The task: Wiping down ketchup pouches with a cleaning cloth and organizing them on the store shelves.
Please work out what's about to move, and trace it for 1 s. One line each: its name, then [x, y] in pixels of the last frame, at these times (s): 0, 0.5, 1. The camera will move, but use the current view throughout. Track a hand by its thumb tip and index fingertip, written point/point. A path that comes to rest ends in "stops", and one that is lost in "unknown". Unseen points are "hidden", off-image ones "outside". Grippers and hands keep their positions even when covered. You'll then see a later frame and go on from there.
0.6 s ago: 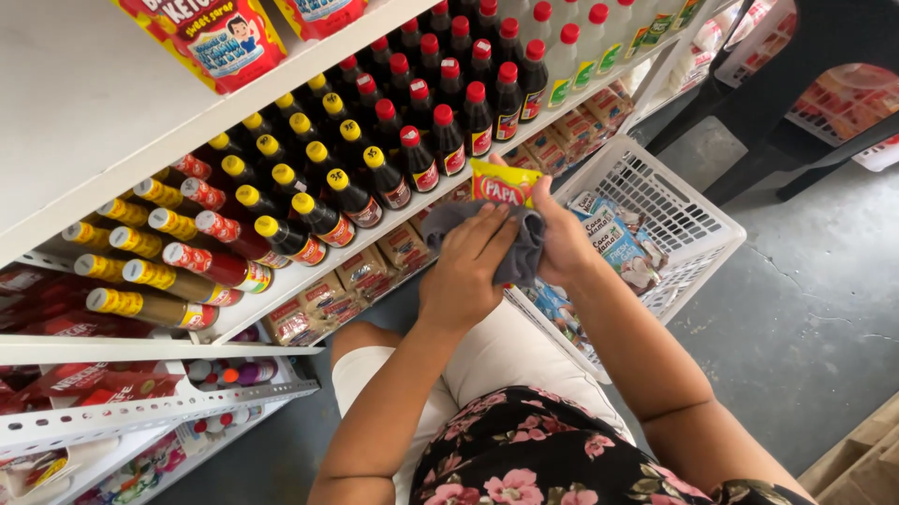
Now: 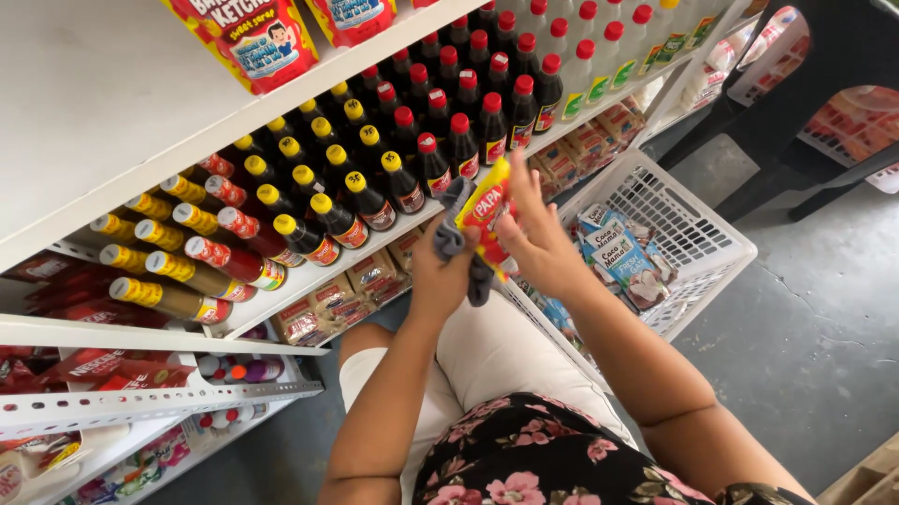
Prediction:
red and yellow Papa ketchup pouch: [490, 222] [489, 241] [489, 200]
gray cleaning cloth: [458, 241] [402, 212] [476, 243]
left hand: [478, 232]/[474, 225] [425, 208]/[406, 194] [498, 261]/[500, 226]
right hand: [509, 217]/[513, 161] [512, 200]/[472, 206] [536, 175]/[480, 164]

